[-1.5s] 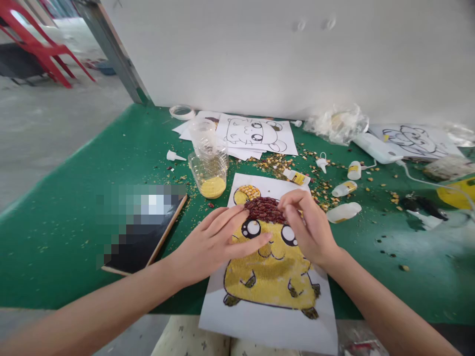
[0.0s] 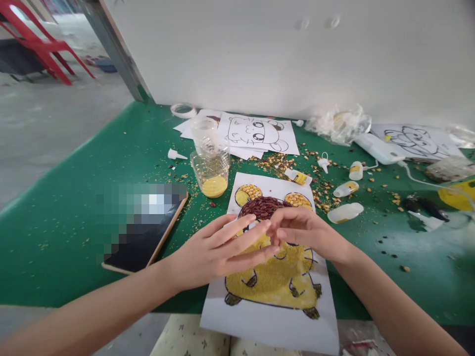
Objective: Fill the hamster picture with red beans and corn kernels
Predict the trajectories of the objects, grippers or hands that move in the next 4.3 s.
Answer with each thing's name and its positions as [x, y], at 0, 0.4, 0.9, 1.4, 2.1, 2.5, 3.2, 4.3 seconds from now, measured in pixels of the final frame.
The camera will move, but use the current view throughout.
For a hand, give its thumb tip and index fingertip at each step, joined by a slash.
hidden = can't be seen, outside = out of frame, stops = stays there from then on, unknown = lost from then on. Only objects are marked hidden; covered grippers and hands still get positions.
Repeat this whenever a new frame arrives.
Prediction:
left hand: [244, 248]/[275, 250] [246, 253]/[270, 254] [244, 254]/[266, 255] [247, 261]/[264, 258] [244, 259]/[270, 265] [245, 259]/[271, 267] [247, 261]/[277, 271] [245, 254]/[276, 263]
right hand: [276, 234]/[271, 234] [261, 252]/[261, 247] [273, 262]/[268, 258] [277, 267]/[274, 265] [278, 270]/[278, 266] [279, 272]/[283, 264] [275, 263]/[273, 266] [269, 247]/[274, 258]

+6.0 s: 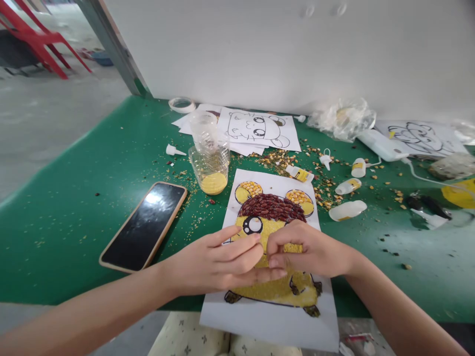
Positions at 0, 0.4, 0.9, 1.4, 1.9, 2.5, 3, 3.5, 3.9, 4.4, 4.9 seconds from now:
left hand: [246, 262]/[271, 269] [247, 270]/[258, 263] [247, 273]/[257, 267] [246, 270]/[264, 270] [246, 271]/[266, 275] [249, 278]/[263, 270] [250, 281]/[284, 296] [253, 287]/[290, 308] [252, 287]/[288, 299] [245, 253]/[282, 267] [247, 252]/[282, 261]
right hand: [268, 263]/[275, 271] [268, 262]/[275, 270] [271, 265]/[282, 275] [272, 257]/[280, 266] [269, 268]/[274, 274] [268, 278]/[269, 283] [267, 275]/[266, 280] [267, 266]/[274, 272] [279, 250]/[292, 264] [277, 221]/[280, 240] [295, 190]/[301, 211]

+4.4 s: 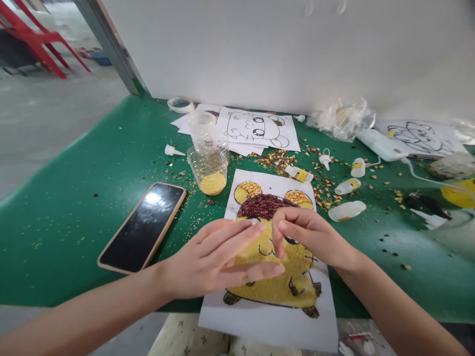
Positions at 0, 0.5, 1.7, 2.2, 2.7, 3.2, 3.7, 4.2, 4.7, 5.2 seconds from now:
left hand: [244, 254]/[280, 268] [246, 253]/[280, 262] [246, 273]/[280, 279] [247, 273]/[280, 280] [246, 274]/[279, 285] [245, 268]/[283, 286] [241, 261]/[286, 285] [243, 263]/[285, 285] [239, 258]/[285, 285] [242, 261]/[282, 276]
right hand: [275, 222]/[278, 241] [293, 190]/[299, 212] [280, 314]/[285, 282] [282, 316]/[285, 284] [279, 285]/[276, 286] [279, 284]/[276, 285] [278, 271]/[280, 277] [278, 269]/[282, 273] [281, 277]/[279, 282] [277, 266]/[277, 270]

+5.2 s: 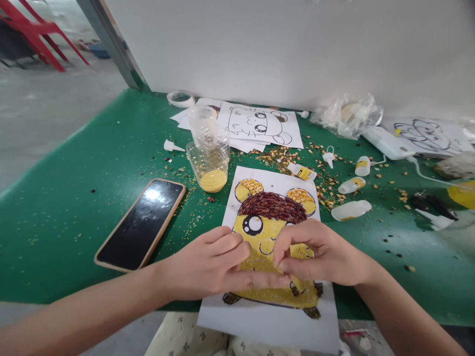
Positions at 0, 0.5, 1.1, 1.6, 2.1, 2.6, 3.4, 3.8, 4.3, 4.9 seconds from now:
left hand: [242, 261]/[285, 277] [243, 260]/[287, 282] [242, 257]/[288, 281] [243, 258]/[288, 279] [242, 257]/[288, 279] [232, 236]/[264, 232] [212, 232]/[205, 247] [112, 239]/[134, 236] [122, 236]/[134, 247] [128, 238]/[117, 262]
right hand: [280, 267]/[279, 271] [281, 273]/[277, 278] [280, 270]/[282, 276] [281, 268]/[285, 274] [283, 257]/[285, 260] [292, 190]/[294, 210] [333, 210]/[325, 205] [391, 253]/[387, 245] [382, 254]/[386, 236] [390, 250]/[380, 240]

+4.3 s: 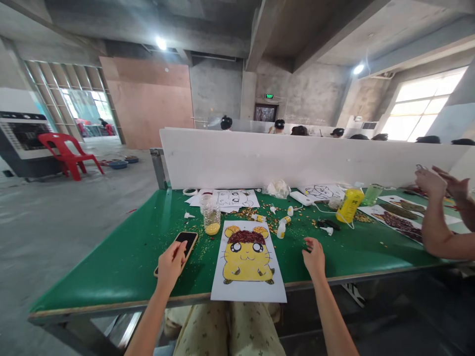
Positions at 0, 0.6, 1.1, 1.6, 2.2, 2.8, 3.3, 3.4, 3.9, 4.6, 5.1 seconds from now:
left hand: [186, 244]/[184, 256] [187, 246]/[179, 261] [191, 246]/[181, 261] [247, 275]/[266, 266] [233, 278]/[263, 291] [243, 293]/[252, 307] [244, 296]/[253, 308] [248, 303]/[258, 311] [234, 302]/[250, 284] [216, 255]/[220, 252] [209, 256]/[213, 255]
right hand: [305, 251]/[304, 241] [304, 245]/[302, 243] [305, 244]/[304, 243] [258, 283]/[262, 262] [262, 303]/[257, 298] [266, 312]/[260, 307] [266, 312]/[258, 306] [264, 315]/[258, 310] [254, 284]/[259, 287] [273, 250]/[274, 254] [282, 244]/[281, 243]

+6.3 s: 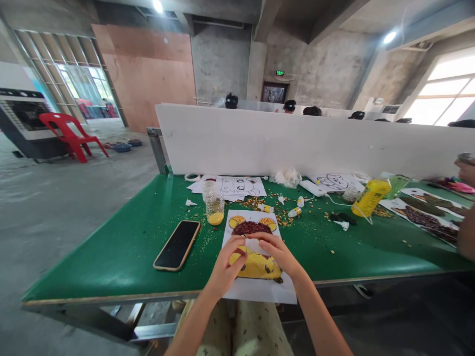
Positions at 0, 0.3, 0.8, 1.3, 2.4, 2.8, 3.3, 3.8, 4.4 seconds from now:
white glue bottle with yellow label: [256, 245] [256, 249] [253, 247] [257, 248] [256, 252] [258, 253] [256, 258] [253, 254] [257, 258]
left hand: [247, 254]/[250, 244] [242, 267]/[250, 262] [237, 274]/[252, 261] [243, 278]/[258, 262] [239, 291]/[258, 258] [237, 292]/[256, 260] [233, 287]/[251, 269] [242, 290]/[254, 261] [228, 288]/[253, 266]
right hand: [258, 241]/[249, 238] [252, 251]/[248, 247] [255, 252]/[249, 246] [257, 244]/[257, 243] [266, 250]/[264, 252] [263, 254]/[261, 249] [263, 267]/[260, 252] [265, 252]/[262, 254] [268, 262]/[264, 249]

